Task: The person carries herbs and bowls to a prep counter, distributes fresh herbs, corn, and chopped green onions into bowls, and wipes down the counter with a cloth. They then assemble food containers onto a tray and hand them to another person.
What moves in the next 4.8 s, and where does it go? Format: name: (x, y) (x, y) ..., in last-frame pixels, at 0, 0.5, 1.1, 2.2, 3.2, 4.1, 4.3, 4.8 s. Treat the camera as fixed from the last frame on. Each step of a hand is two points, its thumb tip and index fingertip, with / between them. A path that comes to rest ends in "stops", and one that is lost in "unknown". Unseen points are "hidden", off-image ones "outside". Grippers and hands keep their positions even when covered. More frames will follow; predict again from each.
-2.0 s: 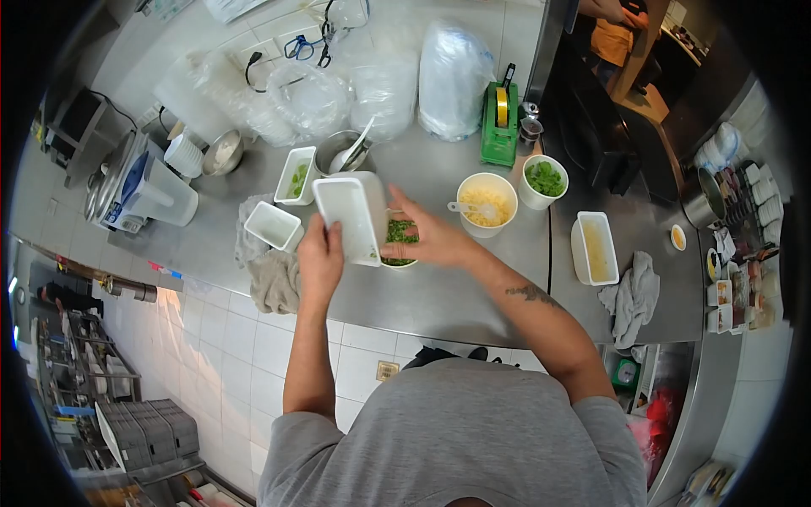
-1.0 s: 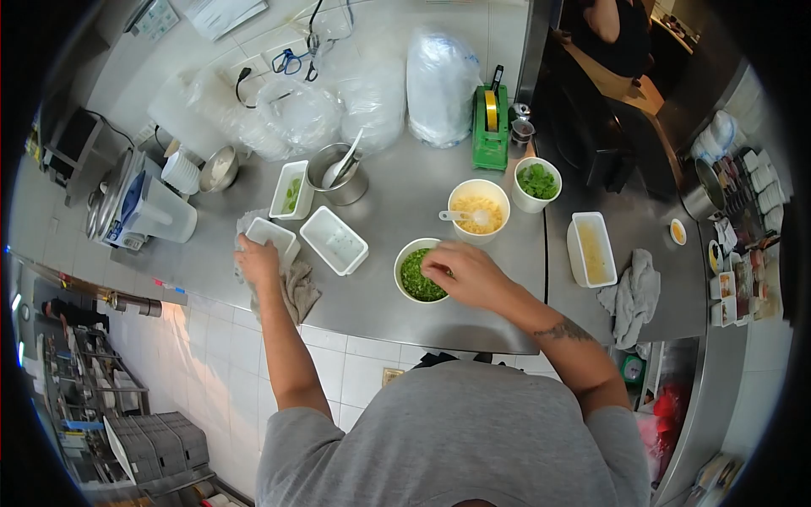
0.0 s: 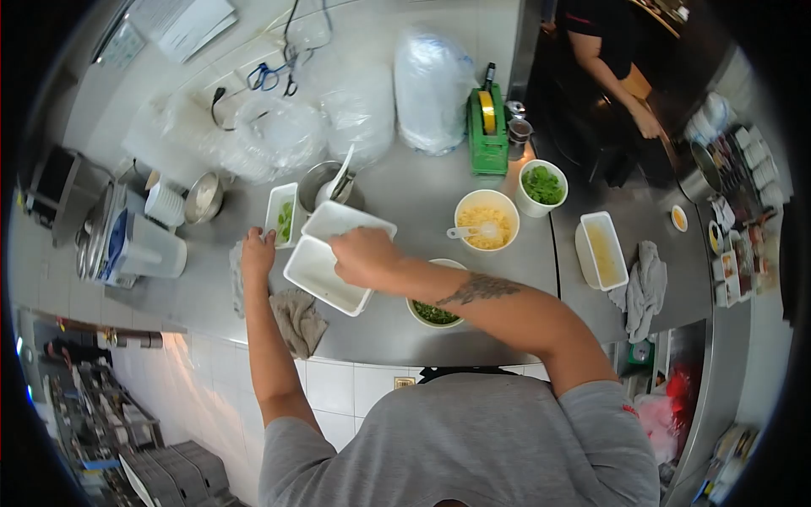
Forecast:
empty white rectangular container: (348, 227) (638, 98) (694, 143) (679, 140) (686, 145) (686, 145) hidden hidden
empty white rectangular container: (327, 275) (627, 110) (684, 145) (669, 152) (679, 157) (679, 157) hidden hidden
white rectangular container with green leaves: (284, 215) (273, 224) (460, 110) (615, 101) (634, 171) stops
long black plastic bin: (585, 124) (585, 124) (585, 124) (585, 124) (595, 114) (744, 223) (760, 318) (729, 459)
left hand: (268, 231)/(260, 232) (259, 249)/(256, 243) (450, 124)/(439, 133) (624, 104)/(617, 101) (668, 289)/(679, 277) (754, 186)/(737, 175) unknown
right hand: (346, 261)/(344, 255) (634, 103)/(631, 88) (688, 142)/(687, 134) (660, 146)/(658, 136) (603, 100)/(597, 115) (742, 219)/(729, 216) (754, 334)/(747, 327) unknown

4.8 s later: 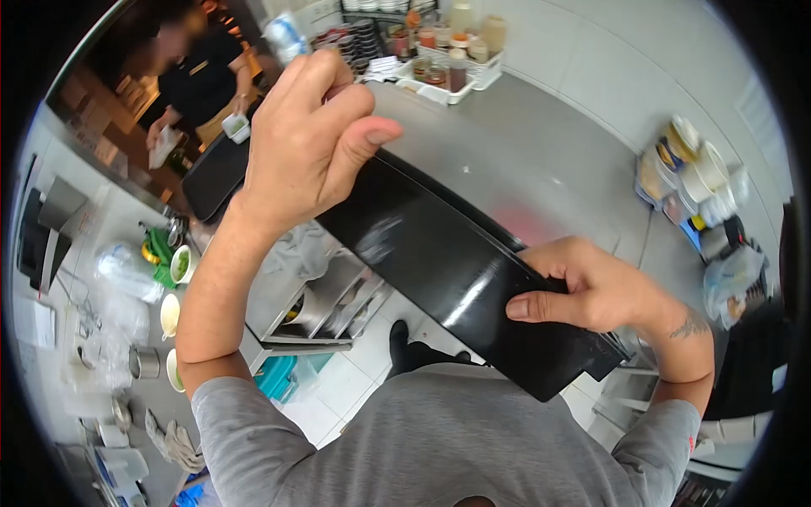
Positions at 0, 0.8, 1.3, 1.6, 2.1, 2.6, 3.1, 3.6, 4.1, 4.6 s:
long black plastic bin: (437, 260) (547, 183) (553, 139) (560, 121) (565, 108) (562, 109) (572, 115) stops
left hand: (407, 132)/(361, 118) (526, 150)/(503, 178) (503, 142)/(491, 167) (496, 158)/(479, 187) (492, 191)/(479, 216) (407, 305)/(397, 316) (278, 376)/(277, 371) (228, 384)/(227, 377) (170, 376)/(168, 372) (161, 364)/(159, 362)
right hand: (510, 311)/(531, 309) (589, 231)/(599, 229) (594, 175)/(599, 173) (597, 152)/(603, 151) (603, 139)/(609, 137) (581, 126)/(584, 110) (269, 225)/(266, 217) (225, 252)/(224, 243) (183, 287)/(180, 281) (183, 307)/(188, 304)

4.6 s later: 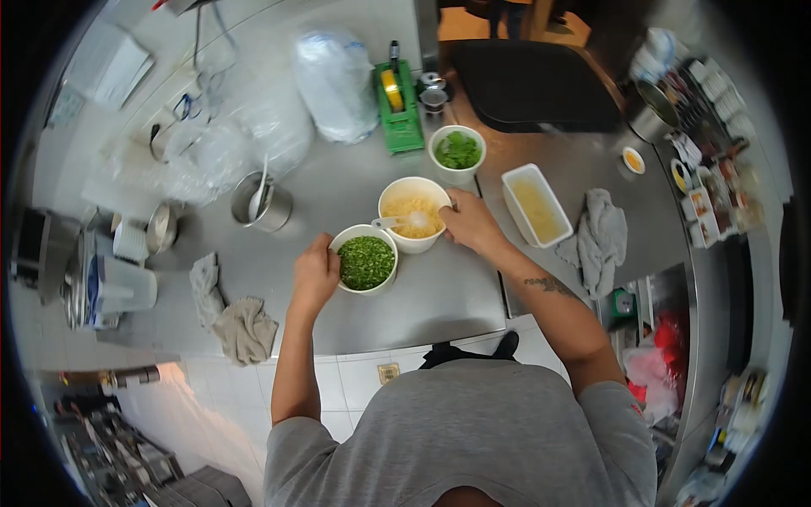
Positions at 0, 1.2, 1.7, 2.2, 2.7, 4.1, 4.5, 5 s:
paper bowl of chopped green onions: (364, 260) (703, 331) (725, 319) stops
paper bowl of yellow corn with scoop: (413, 212) (710, 390) (728, 365) stops
left hand: (332, 251)/(331, 245) (709, 313)/(708, 309) (731, 306)/(729, 301) (710, 450)/(707, 448) outside unknown
right hand: (444, 210)/(443, 207) (708, 407)/(708, 399) (727, 377)/(725, 375) outside outside outside outside unknown

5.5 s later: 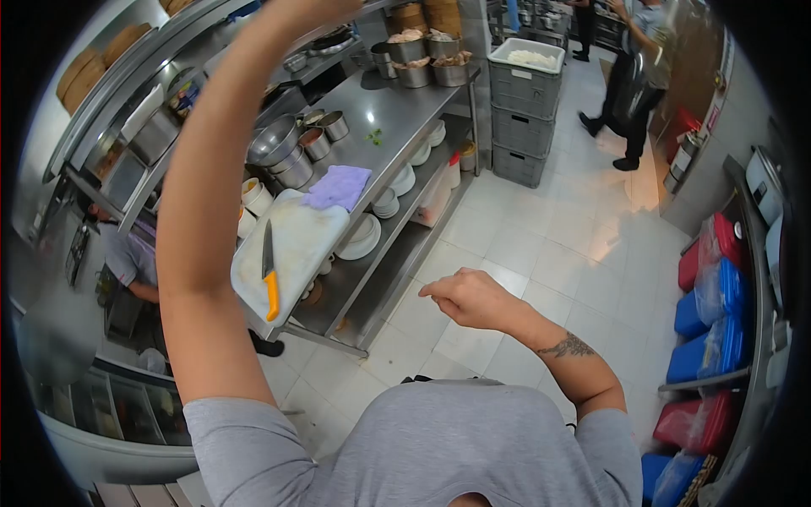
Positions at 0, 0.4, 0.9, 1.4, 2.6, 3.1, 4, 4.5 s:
green herb sprig: (375, 137) (375, 137) (375, 137) (375, 137) (661, 448) hidden hidden hidden
left hand: (374, 24)/outside (370, 238)/(382, 230) (360, 210)/(358, 213) (380, 144)/(375, 149) (662, 432)/(662, 429) unknown
right hand: (444, 300)/(427, 293) (433, 312)/(417, 301) (469, 308)/(457, 300) (522, 239)/(516, 234) (667, 457)/(678, 449) unknown

